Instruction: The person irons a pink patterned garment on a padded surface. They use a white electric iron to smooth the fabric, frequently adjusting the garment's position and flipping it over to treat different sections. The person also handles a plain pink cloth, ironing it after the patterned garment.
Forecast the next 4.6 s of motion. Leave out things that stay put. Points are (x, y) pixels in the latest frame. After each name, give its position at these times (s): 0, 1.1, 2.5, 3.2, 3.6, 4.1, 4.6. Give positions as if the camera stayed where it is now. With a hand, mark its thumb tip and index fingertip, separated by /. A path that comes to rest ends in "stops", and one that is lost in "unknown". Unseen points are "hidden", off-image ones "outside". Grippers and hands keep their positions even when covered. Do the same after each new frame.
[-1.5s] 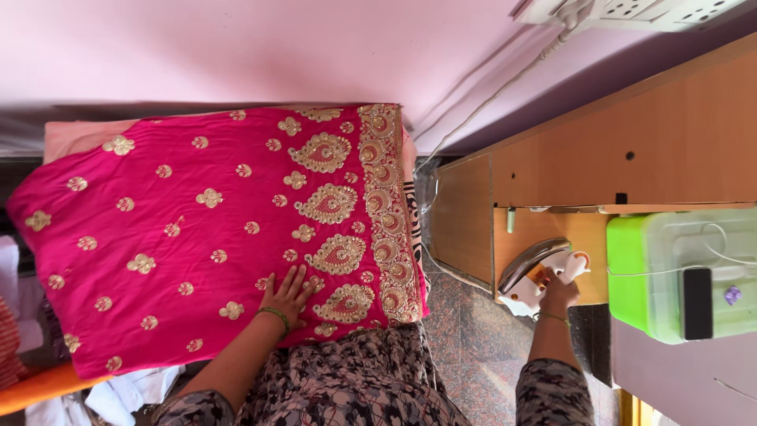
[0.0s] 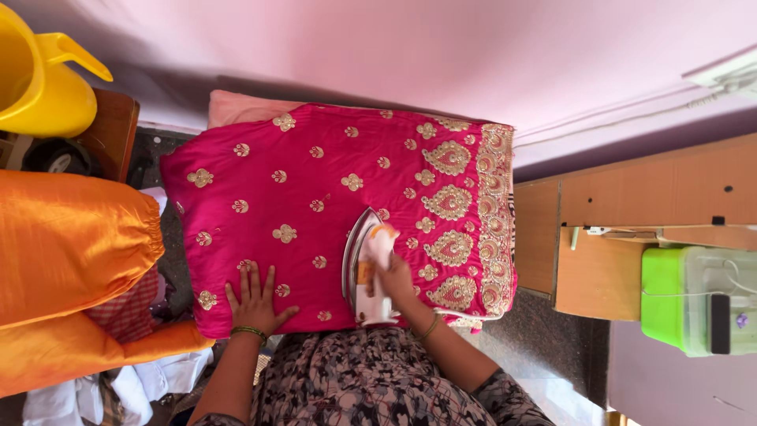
white electric iron: (369, 269) (392, 214) (414, 202) (329, 205) (311, 162) (365, 235) (391, 163)
left hand: (297, 310)/(270, 266) (292, 344)/(272, 271) (290, 343)/(272, 269) (290, 344)/(272, 269) (291, 346)/(274, 270) (293, 341)/(273, 267) (292, 339)/(275, 265)
right hand: (371, 253)/(375, 264) (386, 190)/(395, 202) (421, 182)/(424, 201) (325, 185)/(337, 204) (301, 133)/(318, 155) (363, 218)/(371, 233) (406, 128)/(400, 153)

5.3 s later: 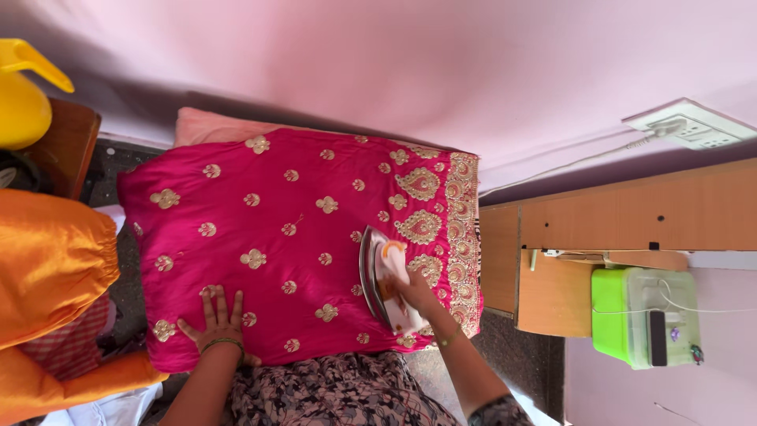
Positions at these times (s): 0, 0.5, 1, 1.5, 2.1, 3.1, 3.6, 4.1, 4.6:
white electric iron: (388, 282) (375, 277) (376, 205) (382, 263) (489, 346) (540, 297) (545, 296) (550, 313) (550, 313)
left hand: (262, 367)/(237, 290) (337, 318)/(324, 254) (336, 326)/(325, 255) (337, 330)/(328, 257) (340, 326)/(323, 256) (408, 278)/(393, 246) (399, 280)/(382, 251) (401, 278)/(385, 249) (316, 356)/(319, 342)
right hand: (387, 274)/(389, 278) (380, 258)/(382, 270) (388, 175)/(385, 187) (383, 248)/(378, 252) (496, 330)/(498, 345) (570, 279)/(571, 283) (572, 278)/(576, 284) (460, 311)/(477, 291) (446, 316)/(461, 306)

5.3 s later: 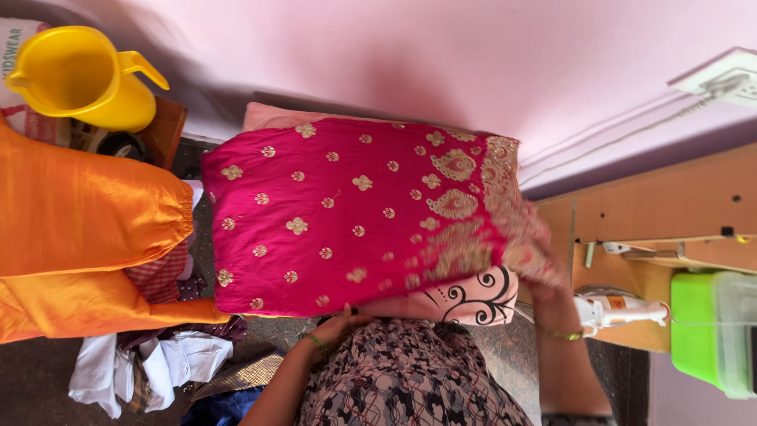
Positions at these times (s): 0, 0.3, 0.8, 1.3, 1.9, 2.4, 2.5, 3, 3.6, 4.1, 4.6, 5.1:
pink gold-embroidered garment: (361, 213) (383, 214) (379, 206) (397, 244) (371, 242) (362, 239) (360, 239) (365, 237) (358, 224) (362, 235) (358, 230) (352, 227)
left hand: (359, 345)/(363, 321) (239, 297)/(272, 279) (193, 209)/(203, 213) (252, 279)/(247, 274) (269, 293)/(228, 283) (215, 181)/(218, 169) (216, 169)/(212, 154) (226, 165)/(221, 153) (235, 109)/(238, 88) (237, 145)/(252, 160) (174, 183)/(203, 189) (224, 208)/(220, 213)
right hand: (533, 239)/(519, 222) (573, 242)/(550, 220) (589, 248)/(559, 233) (622, 340)/(610, 326) (503, 296)/(507, 290) (465, 305)/(470, 296) (481, 316)/(494, 310) (496, 334)/(514, 329) (493, 325)/(508, 323) (483, 323)/(500, 317) (502, 325)/(518, 324) (509, 318)/(533, 310)

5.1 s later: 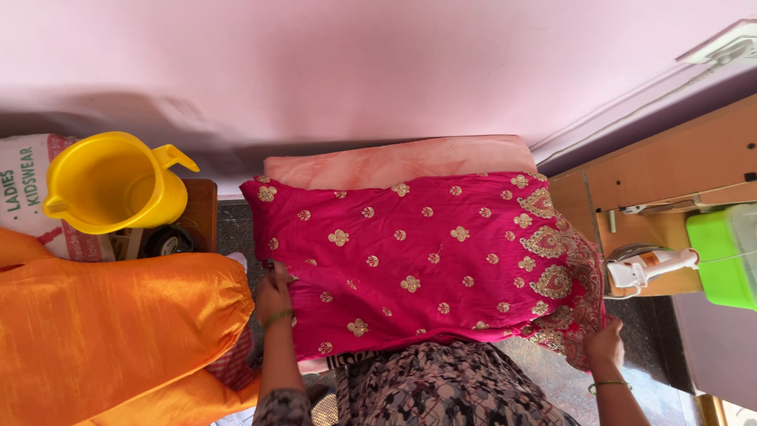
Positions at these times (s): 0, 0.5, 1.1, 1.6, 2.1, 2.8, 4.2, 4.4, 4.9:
pink gold-embroidered garment: (414, 263) (423, 265) (418, 256) (415, 242) (422, 233) (412, 226) (405, 218) (396, 223) (399, 209)
left hand: (282, 268)/(275, 272) (293, 330)/(262, 311) (365, 259)/(359, 238) (425, 174)/(421, 160) (429, 168)/(431, 160) (408, 156)/(401, 155) (486, 173)/(478, 167) (490, 162)/(476, 169) (488, 152)/(482, 150)
right hand: (586, 323)/(608, 311) (604, 319)/(616, 296) (549, 247)/(559, 225) (495, 172)/(496, 155) (513, 174)/(510, 168) (510, 158)/(513, 155) (486, 289)/(490, 296) (479, 255)/(480, 265) (468, 272)/(485, 287)

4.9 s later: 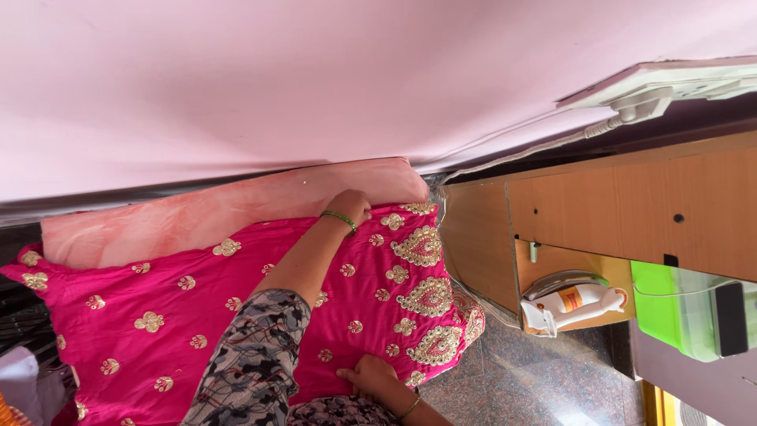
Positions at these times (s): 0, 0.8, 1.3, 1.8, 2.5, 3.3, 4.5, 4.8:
white electric iron: (570, 302) (570, 302) (570, 302) (570, 302) (570, 302) (550, 328) (348, 269) (348, 269)
pink gold-embroidered garment: (248, 308) (252, 313) (275, 320) (275, 317) (300, 306) (267, 315) (241, 325) (236, 330)
left hand: (370, 216)/(366, 212) (358, 215)/(357, 210) (340, 212)/(356, 206) (338, 214)/(343, 216) (320, 228)/(317, 226) (330, 204)/(326, 201) (285, 247)/(285, 231) (257, 232)/(245, 226)
right hand: (338, 372)/(357, 391) (334, 381)/(354, 397) (333, 380)/(355, 396) (336, 382)/(357, 399) (571, 294)/(595, 308) (570, 314)/(569, 330) (345, 252)/(348, 261) (348, 251)/(354, 263)

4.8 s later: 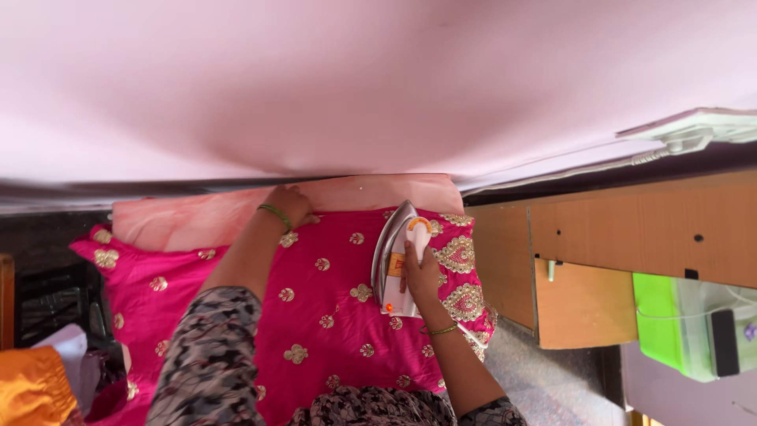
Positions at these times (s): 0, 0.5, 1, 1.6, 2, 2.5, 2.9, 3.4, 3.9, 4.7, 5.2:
white electric iron: (399, 263) (384, 269) (375, 253) (361, 248) (356, 249) (368, 253) (371, 252) (371, 254) (371, 255) (367, 249) (364, 250)
pink gold-embroidered garment: (287, 314) (293, 311) (301, 315) (297, 314) (292, 319) (301, 324) (300, 332) (308, 322) (306, 323) (295, 311) (299, 309)
left hand: (314, 224)/(302, 217) (322, 212)/(313, 208) (317, 214)/(304, 189) (313, 220)/(302, 191) (264, 256)/(255, 236) (188, 243)/(179, 241) (186, 269)/(125, 254) (152, 269)/(99, 276) (172, 246)/(144, 251) (135, 201)/(130, 203) (153, 197)/(129, 205)
right hand: (407, 243)/(409, 256) (387, 262)/(389, 262) (374, 249)/(394, 247) (362, 250)/(380, 234) (355, 252)/(373, 233) (374, 251)/(383, 246) (372, 240)/(385, 246) (373, 242)/(385, 241) (374, 243)/(386, 241) (373, 242)/(382, 242) (374, 250)/(381, 239)

